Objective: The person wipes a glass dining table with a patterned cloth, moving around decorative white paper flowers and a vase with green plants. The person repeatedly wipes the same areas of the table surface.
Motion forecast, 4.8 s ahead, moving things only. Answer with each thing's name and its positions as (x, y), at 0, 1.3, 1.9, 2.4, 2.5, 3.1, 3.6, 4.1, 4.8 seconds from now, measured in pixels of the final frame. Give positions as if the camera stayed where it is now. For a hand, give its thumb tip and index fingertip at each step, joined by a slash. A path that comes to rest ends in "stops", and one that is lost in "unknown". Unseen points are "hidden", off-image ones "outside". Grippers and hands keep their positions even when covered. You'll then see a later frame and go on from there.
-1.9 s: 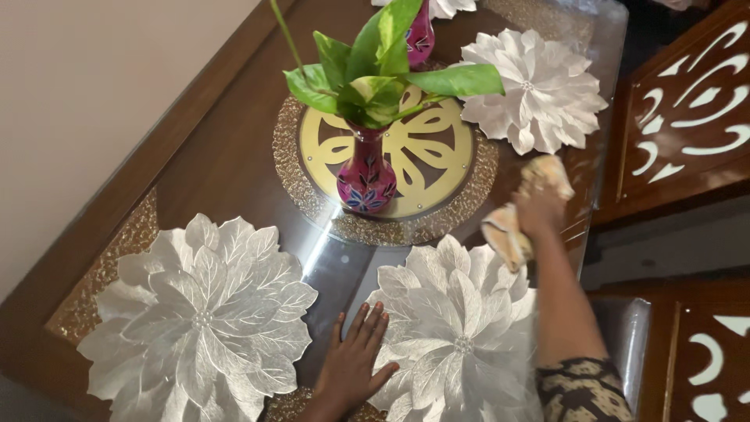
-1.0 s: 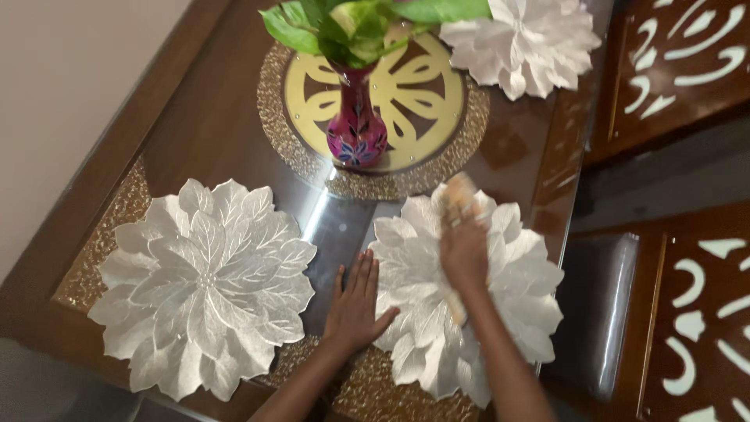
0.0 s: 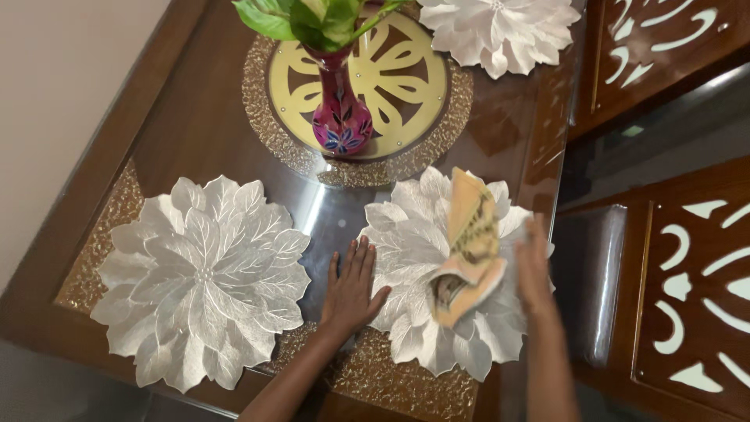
orange patterned cloth: (468, 252) (489, 283) (464, 291) (467, 302) (465, 303) (342, 294) (217, 265) (142, 264) (258, 309)
left hand: (387, 290)/(368, 247) (417, 271)/(403, 234) (423, 254)/(434, 256) (367, 237)/(380, 236) (356, 238)/(370, 232) (249, 273)/(231, 251) (211, 289)/(178, 271) (212, 289)/(149, 284) (214, 292)/(167, 285)
right hand: (513, 245)/(527, 221) (481, 260)/(504, 238) (561, 254)/(530, 230) (506, 263)/(522, 228) (453, 278)/(482, 236) (353, 266)/(342, 243) (202, 275)/(186, 249) (140, 270)/(124, 255) (244, 326)/(236, 290)

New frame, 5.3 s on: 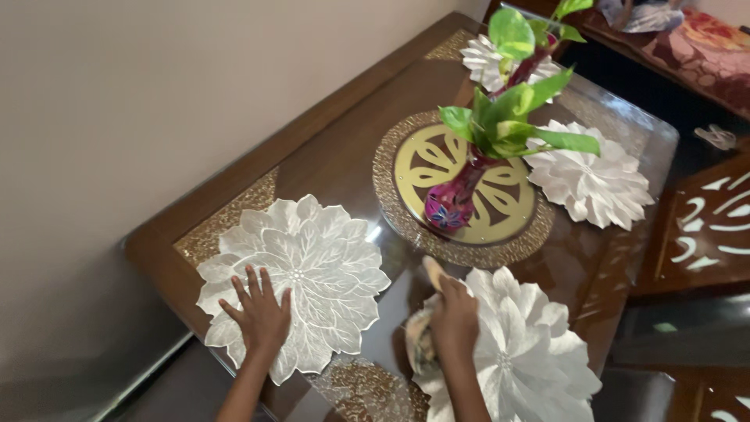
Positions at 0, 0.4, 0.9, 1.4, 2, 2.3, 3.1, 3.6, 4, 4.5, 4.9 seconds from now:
orange patterned cloth: (429, 319) (468, 344) (470, 269) (402, 305) (468, 283) (504, 247) (591, 288) (587, 330) (487, 273) (468, 348) (533, 331)
left hand: (286, 291)/(261, 268) (388, 328)/(384, 298) (420, 341)/(410, 303) (381, 286)/(358, 259) (419, 297)/(414, 273) (473, 281)/(473, 255) (479, 282)/(474, 250) (478, 282)/(473, 252) (477, 276)/(474, 245) (479, 298)/(487, 273) (462, 347)/(463, 310)
right hand: (440, 300)/(440, 281) (450, 341)/(470, 313) (457, 262)/(469, 253) (392, 304)/(391, 289) (477, 270)/(477, 255) (508, 228)/(509, 214) (583, 276)/(605, 271) (600, 306)/(608, 319) (467, 275)/(478, 253) (449, 356)/(464, 327) (513, 320)/(541, 312)

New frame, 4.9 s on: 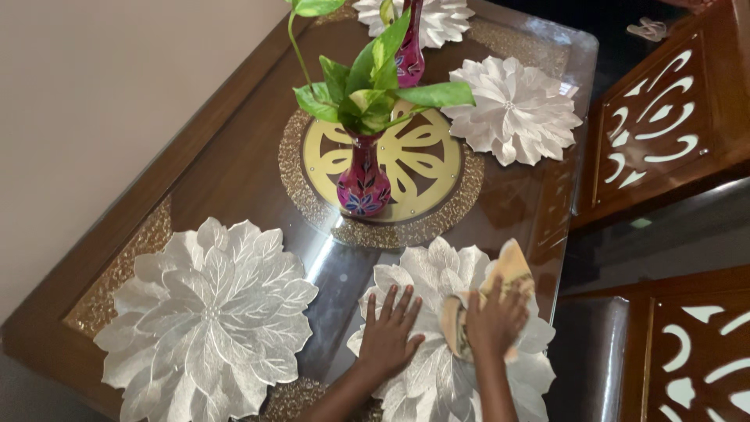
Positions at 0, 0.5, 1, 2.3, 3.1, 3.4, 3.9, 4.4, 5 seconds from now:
orange patterned cloth: (490, 300) (408, 343) (380, 298) (140, 219) (267, 172) (310, 237) (307, 366) (399, 209) (378, 204)
left hand: (421, 336)/(415, 297) (379, 349)/(374, 309) (274, 314)/(254, 280) (253, 298)/(229, 269) (252, 308)/(228, 277) (249, 309)/(226, 280) (255, 308)/(233, 279) (363, 207)/(337, 173) (380, 162)/(355, 134)
right hand: (472, 292)/(498, 275) (390, 349)/(401, 318) (366, 298)/(379, 270) (99, 223)/(124, 195) (255, 178)/(255, 156) (298, 239)/(298, 215) (300, 366)/(298, 344) (414, 191)/(418, 176) (388, 178)/(392, 166)

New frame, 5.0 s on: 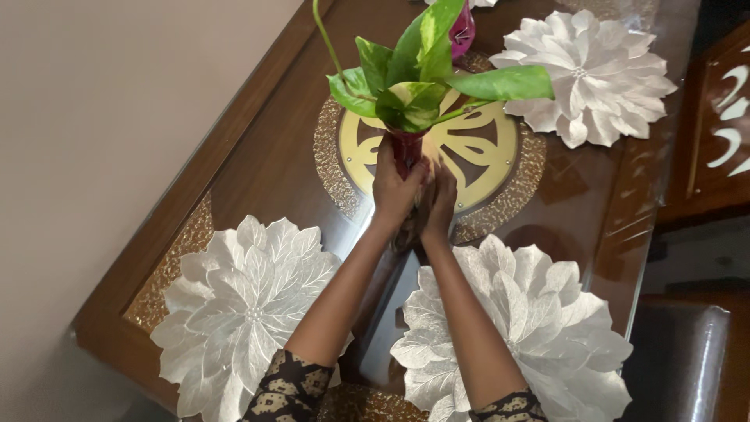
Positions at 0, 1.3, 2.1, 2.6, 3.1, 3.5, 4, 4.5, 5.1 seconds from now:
orange patterned cloth: (420, 205) (412, 197) (452, 189) (474, 138) (401, 262) (345, 232) (309, 121) (315, 133) (358, 316)
left hand: (423, 162)/(394, 130) (406, 144)/(399, 131) (388, 216)/(365, 186) (400, 212)/(382, 192) (384, 215)/(366, 193) (318, 188)/(307, 167) (293, 172)/(269, 149) (287, 166)/(257, 146) (316, 205)/(310, 198)
right hand: (431, 176)/(435, 162) (427, 144)/(419, 132) (423, 146)/(431, 143) (448, 116)/(462, 96) (402, 222)/(423, 211) (330, 218)/(332, 191) (292, 111)/(304, 94) (303, 130)/(307, 107) (367, 289)/(359, 269)

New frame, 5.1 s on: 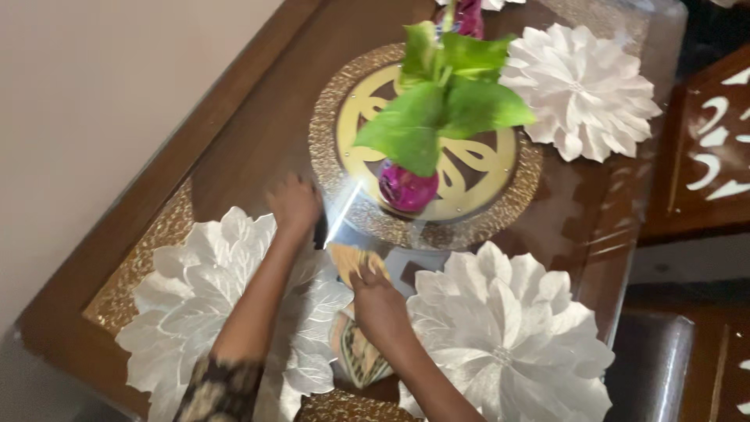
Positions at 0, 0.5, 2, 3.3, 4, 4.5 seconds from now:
orange patterned cloth: (361, 314) (526, 202) (562, 317) (529, 389) (545, 392) (520, 413)
left hand: (319, 194)/(313, 186) (503, 217)/(504, 191) (539, 322)/(548, 301) outside/(497, 373) outside/(512, 374) (503, 405)/(507, 368)
right hand: (372, 286)/(364, 265) (513, 197)/(520, 176) (568, 314)/(579, 300) (524, 403)/(535, 377) (523, 418)/(533, 382) (517, 392)/(519, 364)

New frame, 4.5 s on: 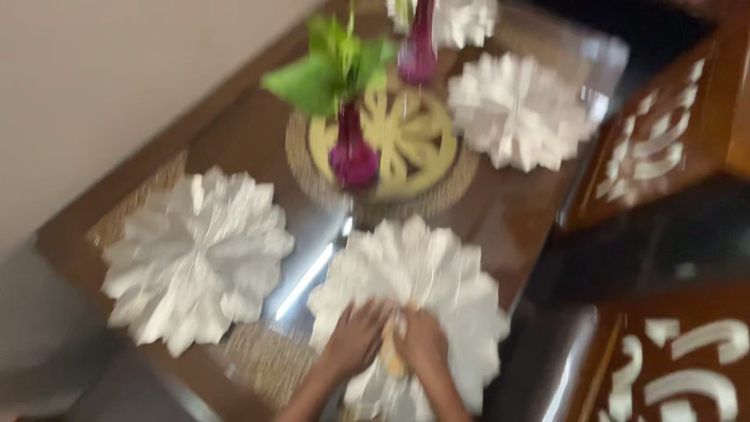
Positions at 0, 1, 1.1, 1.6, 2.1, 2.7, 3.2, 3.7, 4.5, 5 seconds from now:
orange patterned cloth: (396, 340) (413, 187) (449, 143) (423, 136) (453, 154) (494, 178) (519, 211) (336, 230) (188, 218) (112, 202)
left hand: (383, 332)/(390, 301) (402, 258)/(391, 226) (425, 244)/(416, 212) (438, 210)/(425, 185) (432, 213)/(419, 197) (441, 211)/(433, 198) (416, 271)/(397, 239) (375, 306)/(353, 282) (224, 291)/(175, 295) (212, 293)/(160, 299)
right hand: (397, 323)/(404, 303) (430, 202)/(438, 198) (456, 165)/(461, 149) (405, 140)/(407, 125) (358, 87)/(360, 82) (471, 183)/(473, 167) (495, 205)/(499, 192) (314, 244)/(307, 220) (173, 242)/(161, 229) (106, 220)/(96, 216)

